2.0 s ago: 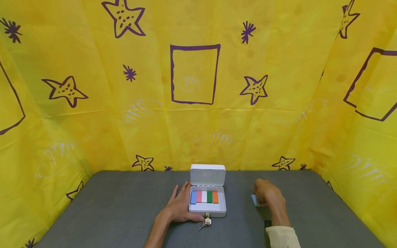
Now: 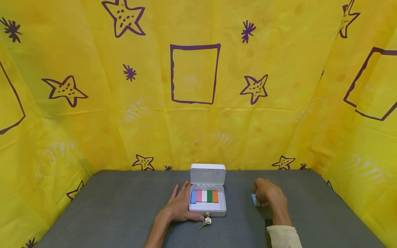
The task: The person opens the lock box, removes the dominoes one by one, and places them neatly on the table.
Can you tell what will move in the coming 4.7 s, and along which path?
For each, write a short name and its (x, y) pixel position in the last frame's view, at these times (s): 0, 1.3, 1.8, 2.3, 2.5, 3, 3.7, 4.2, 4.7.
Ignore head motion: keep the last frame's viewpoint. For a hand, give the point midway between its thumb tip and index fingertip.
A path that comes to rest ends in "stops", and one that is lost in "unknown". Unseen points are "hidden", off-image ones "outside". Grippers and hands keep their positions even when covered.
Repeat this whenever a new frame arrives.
orange domino: (215, 196) (215, 196) hidden hidden hidden hidden hidden hidden (216, 186)
right hand: (258, 198) (220, 193) (212, 192) (210, 194) (210, 195) (210, 194) (211, 194) (209, 189) (214, 186)

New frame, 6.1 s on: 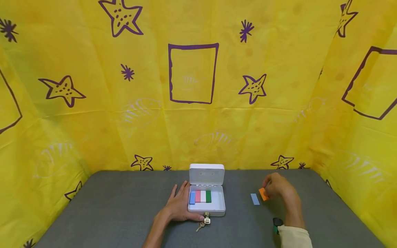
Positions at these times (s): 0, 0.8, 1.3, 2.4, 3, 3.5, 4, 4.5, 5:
right hand: (265, 192) (262, 198) (261, 199) (237, 197) (208, 194) (207, 197) (204, 197) (206, 196) (207, 194)

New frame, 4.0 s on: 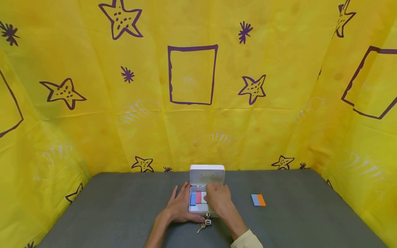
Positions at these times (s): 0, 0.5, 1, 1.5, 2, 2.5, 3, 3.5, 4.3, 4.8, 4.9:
green domino: hidden hidden hidden (210, 196) (218, 193) (227, 197) (249, 192) (266, 193) (268, 199) stops
right hand: (205, 198) (207, 197) (207, 195) (207, 194) (215, 192) (225, 194) (248, 189) (266, 190) (268, 199) (265, 197) (265, 198)

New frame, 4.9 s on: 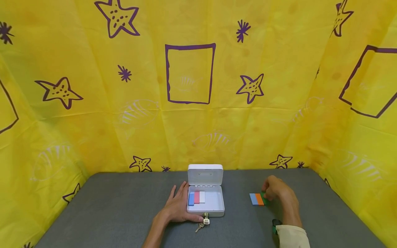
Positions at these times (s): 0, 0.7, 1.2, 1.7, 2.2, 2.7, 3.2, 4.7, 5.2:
white domino: (202, 197) (202, 197) (202, 197) (202, 197) (202, 197) (202, 197) hidden (202, 193) (210, 189)
right hand: (263, 197) (264, 196) (264, 197) (260, 189) (238, 187) (205, 195) (198, 198) (202, 195) (208, 192)

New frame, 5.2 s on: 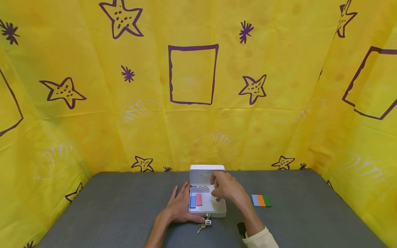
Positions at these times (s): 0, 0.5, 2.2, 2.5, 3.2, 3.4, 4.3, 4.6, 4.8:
white domino: (212, 189) (223, 188) (273, 199) stops
right hand: (210, 193) (222, 188) (276, 199) (274, 200) (273, 198) (274, 196) (241, 191) (223, 193) (212, 194)

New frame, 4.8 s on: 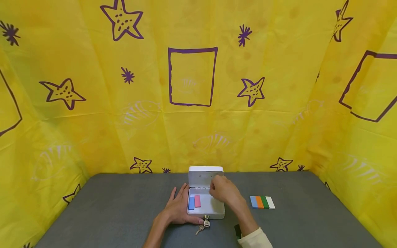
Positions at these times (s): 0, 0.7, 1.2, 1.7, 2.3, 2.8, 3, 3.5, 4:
pink domino: (197, 201) (197, 200) (198, 199) (199, 199) (197, 198) (198, 198) (200, 198) (211, 194) (225, 191)
right hand: (211, 195) (197, 205) (198, 202) (197, 201) (195, 199) (195, 198) (198, 199) (210, 194) (221, 192)

